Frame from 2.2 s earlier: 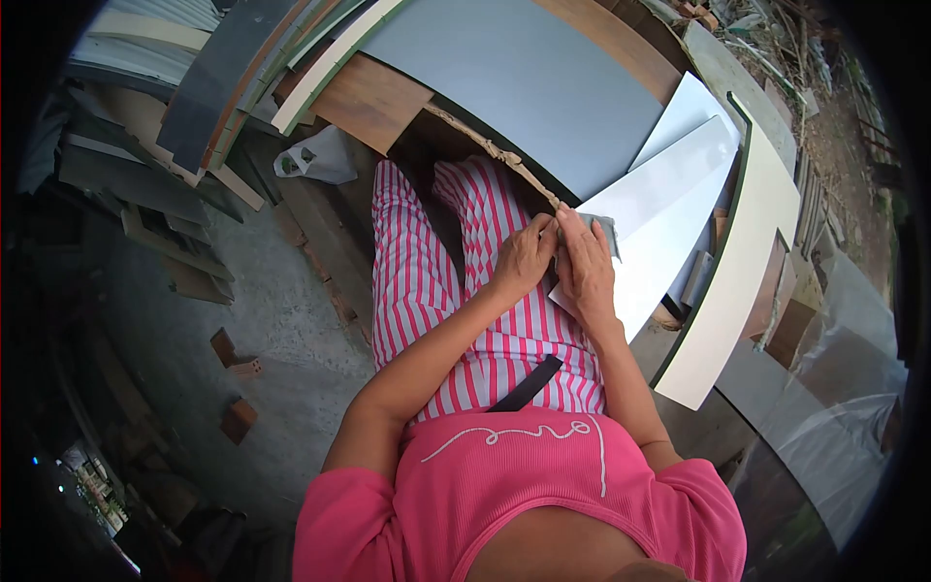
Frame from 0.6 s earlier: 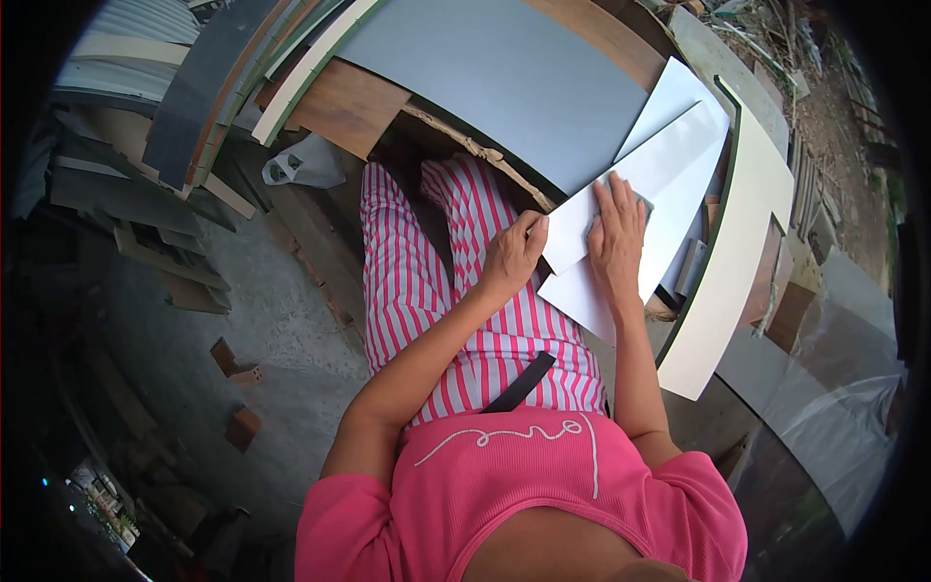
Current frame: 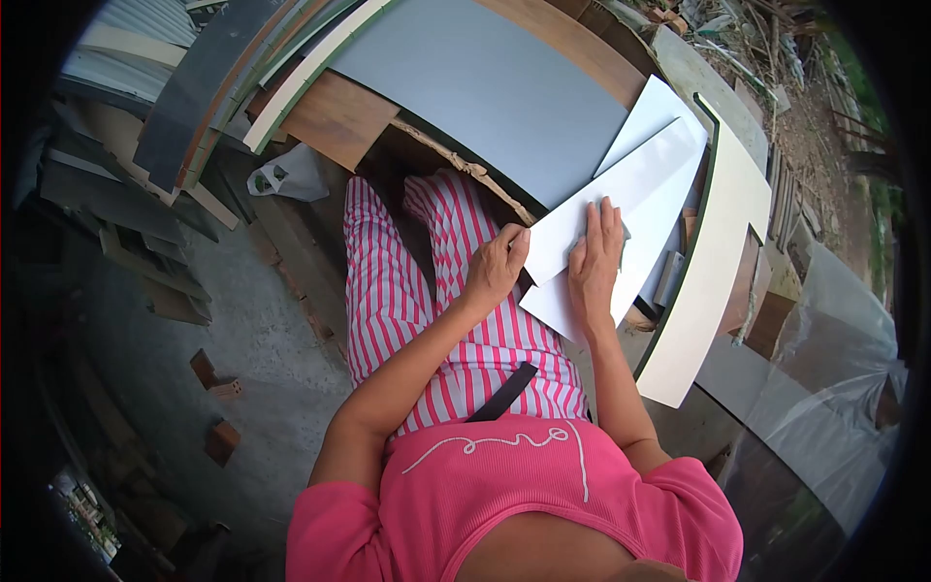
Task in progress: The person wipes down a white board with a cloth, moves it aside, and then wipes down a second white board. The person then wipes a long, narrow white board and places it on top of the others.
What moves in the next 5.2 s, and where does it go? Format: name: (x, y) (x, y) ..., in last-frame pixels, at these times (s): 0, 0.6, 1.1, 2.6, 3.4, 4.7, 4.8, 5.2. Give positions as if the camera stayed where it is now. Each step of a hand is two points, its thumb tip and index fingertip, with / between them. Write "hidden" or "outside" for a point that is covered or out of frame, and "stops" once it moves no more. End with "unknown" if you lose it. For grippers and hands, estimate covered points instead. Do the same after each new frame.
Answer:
small grey cloth: (608, 236) hidden hidden (667, 140) (666, 143) (601, 259) (599, 256) (676, 115)
long narrow white board: (611, 194) (602, 203) (604, 209) (610, 214) (615, 211) (625, 190) (626, 191) (609, 209)
left hand: (526, 232)/(521, 238) (525, 233)/(521, 238) (529, 233)/(524, 240) (554, 270)/(538, 262) stops
right hand: (588, 238)/(595, 204) (648, 163)/(657, 141) (663, 130)/(674, 114) (650, 124)/(657, 101) (660, 138)/(670, 116) (587, 268)/(582, 223) (583, 266)/(574, 224) (669, 113)/(677, 94)

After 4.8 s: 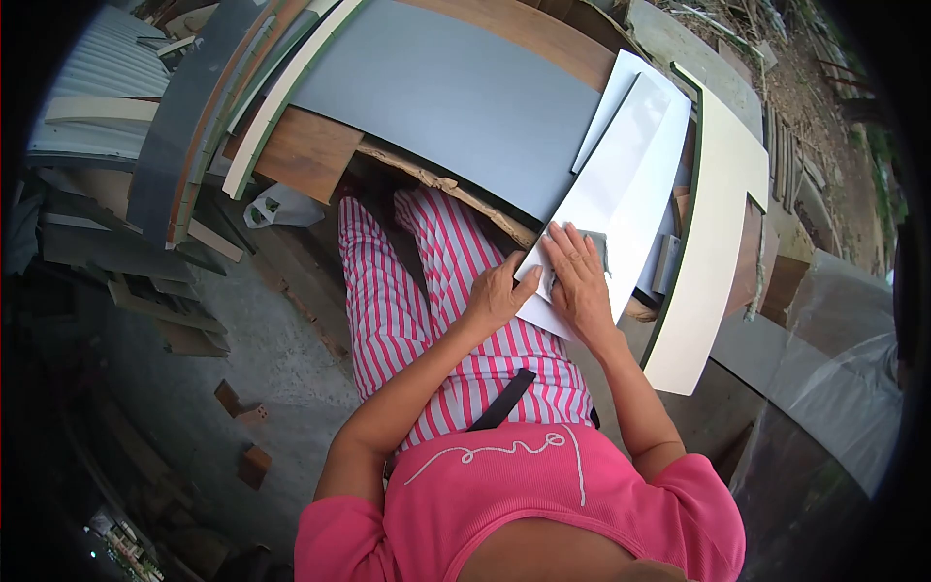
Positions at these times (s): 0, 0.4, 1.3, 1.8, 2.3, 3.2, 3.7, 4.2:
small grey cloth: (583, 255) (653, 89) (645, 94) (636, 142) (609, 217) (588, 253) (651, 85) (580, 240)
long narrow white board: (605, 182) (589, 203) (588, 201) (596, 198) (592, 187) (599, 185) (589, 203) (600, 186)
right hand: (569, 267)/(552, 225) (645, 89)/(650, 67) (636, 100)/(639, 75) (617, 137)/(621, 105) (592, 218)/(591, 174) (573, 259)/(570, 216) (644, 84)/(651, 65) (568, 245)/(551, 207)

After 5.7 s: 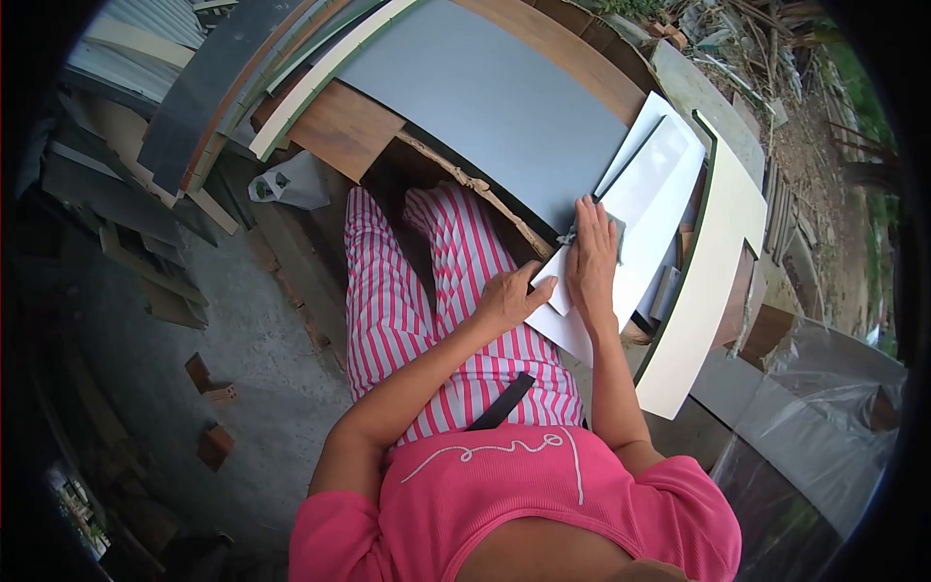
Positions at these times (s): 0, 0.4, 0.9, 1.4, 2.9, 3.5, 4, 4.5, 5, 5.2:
small grey cloth: (598, 237) (670, 130) (592, 277) (677, 138) (636, 171) (590, 243) (671, 130) (589, 254) (669, 134) (626, 212)
long narrow white board: (620, 208) (608, 225) (620, 210) (612, 224) (609, 219) (620, 205) (604, 225) (617, 207) (606, 225) (611, 214)
right hand: (587, 234)/(589, 195) (665, 128)/(672, 110) (579, 276)/(584, 240) (674, 133)/(686, 121) (626, 170)/(625, 140) (576, 241)/(570, 207) (656, 109)/(663, 96) (574, 245)/(583, 211) (662, 128)/(674, 116) (609, 210)/(623, 183)

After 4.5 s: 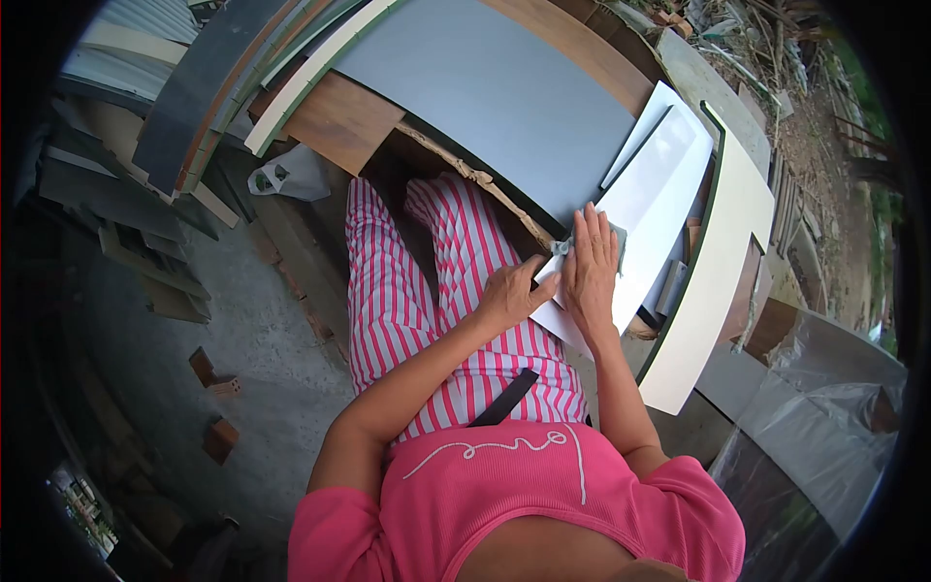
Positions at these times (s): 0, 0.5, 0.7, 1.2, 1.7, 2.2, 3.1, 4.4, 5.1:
small grey cloth: (595, 249) (676, 125) (633, 205) (677, 125) (596, 263) (633, 205) (674, 130) (591, 282) (622, 226)
long narrow white board: (624, 201) (612, 219) (617, 208) (616, 214) (625, 202) (614, 217) (611, 217) (630, 202) (617, 204)
right hand: (580, 239)/(589, 204) (670, 119)/(682, 107) (616, 204)/(630, 175) (671, 120)/(682, 109) (579, 259)/(589, 223) unknown

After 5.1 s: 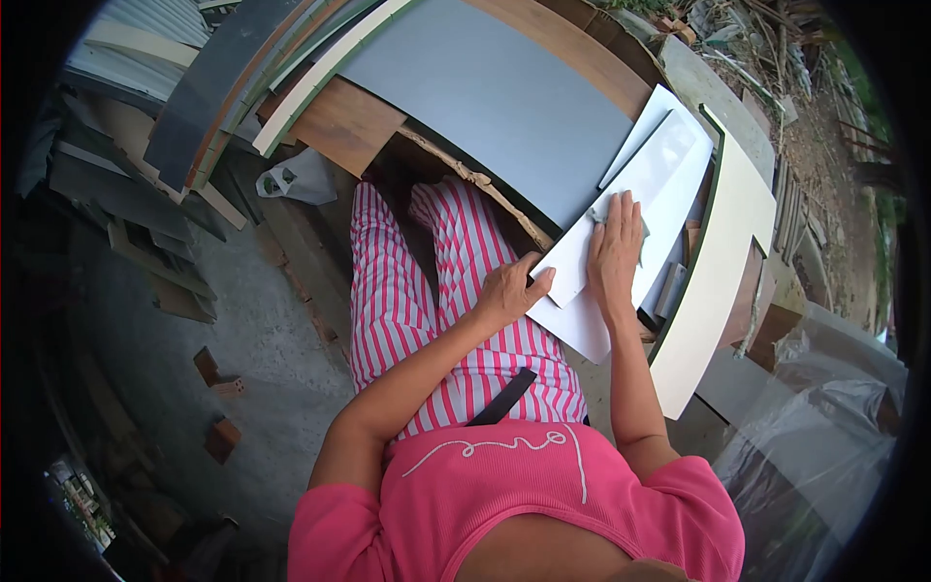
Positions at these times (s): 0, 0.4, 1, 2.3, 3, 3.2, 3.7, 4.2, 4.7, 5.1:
small grey cloth: (620, 227) (643, 159) (581, 266) (677, 136) (672, 147) (673, 145) (627, 192) (610, 231) (677, 137) (585, 263)
right hand: (601, 225)/(617, 195) (629, 151)/(637, 128) (563, 261)/(573, 226) (665, 126)/(679, 114) (658, 137)/(671, 122) (661, 137)/(675, 125) (609, 183)/(622, 156) (593, 227)/(606, 194) (666, 129)/(680, 118) (565, 255)/(580, 220)

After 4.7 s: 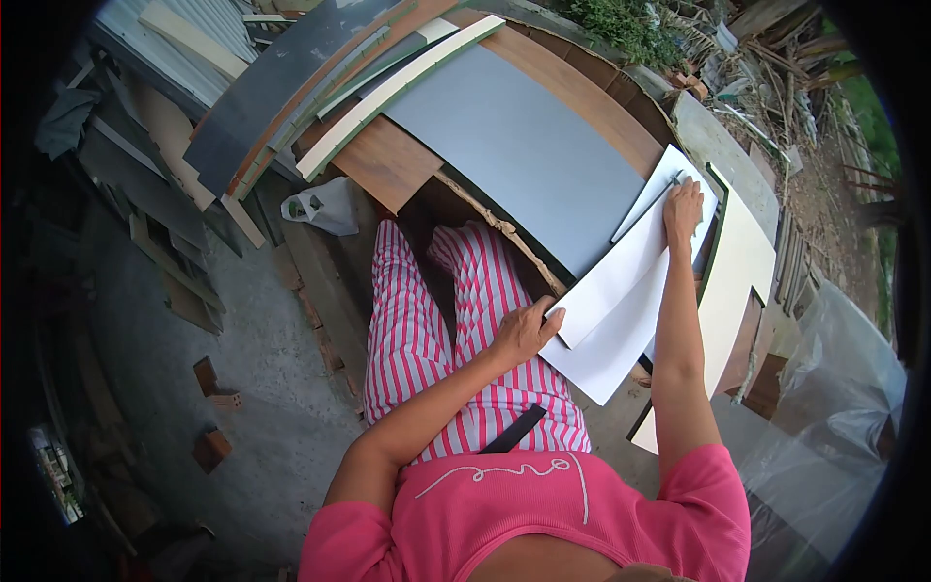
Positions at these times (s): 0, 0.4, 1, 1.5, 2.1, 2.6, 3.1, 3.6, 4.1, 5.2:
small grey cloth: (684, 195) (596, 309) (654, 230) (671, 224) (594, 309) (670, 217) (642, 244) (598, 294) (687, 198) (601, 296)
right hand: (674, 188)/(688, 177) (579, 302)/(594, 270) (639, 216)/(652, 198) (663, 217)/(676, 202) (581, 307)/(591, 275) (662, 212)/(675, 197) (629, 230)/(644, 211) (584, 288)/(596, 259) (678, 194)/(691, 183) (585, 293)/(596, 262)

